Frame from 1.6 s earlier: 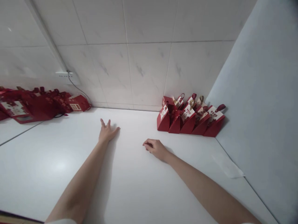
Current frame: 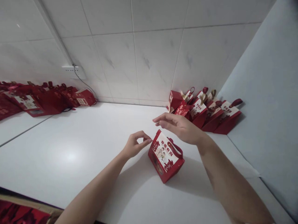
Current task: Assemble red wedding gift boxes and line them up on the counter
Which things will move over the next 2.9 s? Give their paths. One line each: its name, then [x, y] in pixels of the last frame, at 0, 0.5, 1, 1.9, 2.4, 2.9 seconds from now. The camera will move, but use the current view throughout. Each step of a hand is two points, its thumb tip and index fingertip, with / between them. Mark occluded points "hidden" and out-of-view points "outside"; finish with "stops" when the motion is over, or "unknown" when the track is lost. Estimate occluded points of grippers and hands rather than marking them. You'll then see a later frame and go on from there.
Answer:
red window gift box with red strap: [165, 156] [161, 147] [178, 144] [140, 117] [154, 127] [150, 128]
red floral gift box with ribbon: [183, 110] [183, 110] [182, 112] [182, 115] [190, 130] [195, 130]
left hand: [152, 141]/[151, 143] [152, 144]/[156, 131] [160, 175]/[165, 133] [134, 124]/[132, 117] [138, 143]/[139, 126] [126, 148]/[132, 126]
right hand: [160, 123]/[154, 123] [172, 140]/[165, 129] [192, 108]/[195, 102] [188, 114]/[189, 116] [196, 127]/[201, 129] [196, 127]/[201, 128]

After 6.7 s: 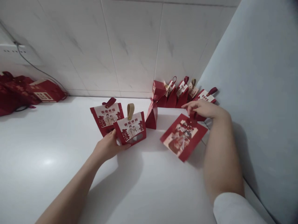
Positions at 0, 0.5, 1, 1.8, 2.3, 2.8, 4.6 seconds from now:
large red gift box with traditional couple picture: [183, 137] [173, 204] [175, 196] [181, 179] stops
red window gift box with red strap: [205, 100] [201, 105] [201, 103] [200, 90] [202, 106] [186, 124] [205, 107]
right hand: [193, 111]/[190, 115] [207, 94]/[206, 94] unknown

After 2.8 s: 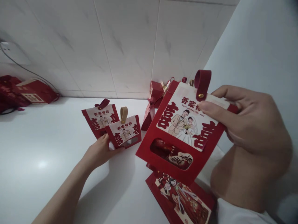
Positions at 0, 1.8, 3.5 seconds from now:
red window gift box with red strap: [184, 133] [203, 109] hidden
red window gift box with red strap: hidden [183, 93] [193, 149]
right hand: [198, 104]/[204, 106] [187, 89]/[187, 90] [231, 105]/[236, 135]

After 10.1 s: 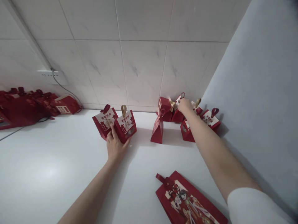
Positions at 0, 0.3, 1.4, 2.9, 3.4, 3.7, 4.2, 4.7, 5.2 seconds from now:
red window gift box with red strap: [178, 110] [194, 88] [163, 156] [176, 152] [177, 154] [193, 129] [155, 123] [151, 122] [151, 122]
cream and red cartoon gift box with ribbon: [172, 106] [172, 106] [172, 106] [172, 106] [172, 106] [172, 106] [172, 106] [175, 105] [170, 116]
left hand: [129, 137]/[110, 125] [132, 138]/[117, 125] [142, 180]/[152, 146] unknown
right hand: [178, 104]/[179, 102] [205, 92]/[200, 85] [182, 127]/[174, 126] [200, 128]/[198, 123] [195, 128]/[191, 123] [212, 116]/[203, 112] [153, 121]/[151, 111] [174, 101]/[173, 103] [185, 110]/[181, 109]

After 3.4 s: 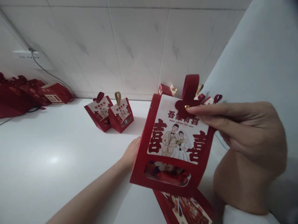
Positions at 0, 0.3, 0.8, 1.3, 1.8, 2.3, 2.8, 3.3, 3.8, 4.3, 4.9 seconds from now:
large red gift box with traditional couple picture: [184, 207] [184, 207] [184, 207] [184, 207] [184, 207] [184, 207] [184, 207] [184, 207] [184, 207] outside [132, 137]
red window gift box with red strap: [173, 146] [194, 116] [149, 110] [143, 109] stops
cream and red cartoon gift box with ribbon: [173, 90] [173, 90] [173, 90] [173, 92] [168, 103] [174, 115] [176, 113] stops
small red cartoon gift box: [165, 90] [165, 90] [165, 90] [165, 90] [165, 90] [165, 90] [161, 86] [156, 110] [159, 116] stops
right hand: [197, 114]/[192, 107] [215, 102]/[205, 97] [149, 109]/[148, 98] [172, 88]/[172, 90] [184, 97]/[180, 96] [167, 100]/[164, 93] [166, 89]/[170, 85] [163, 112]/[159, 116] [160, 184]/[155, 155] [162, 173]/[147, 161] [147, 122]/[143, 120]

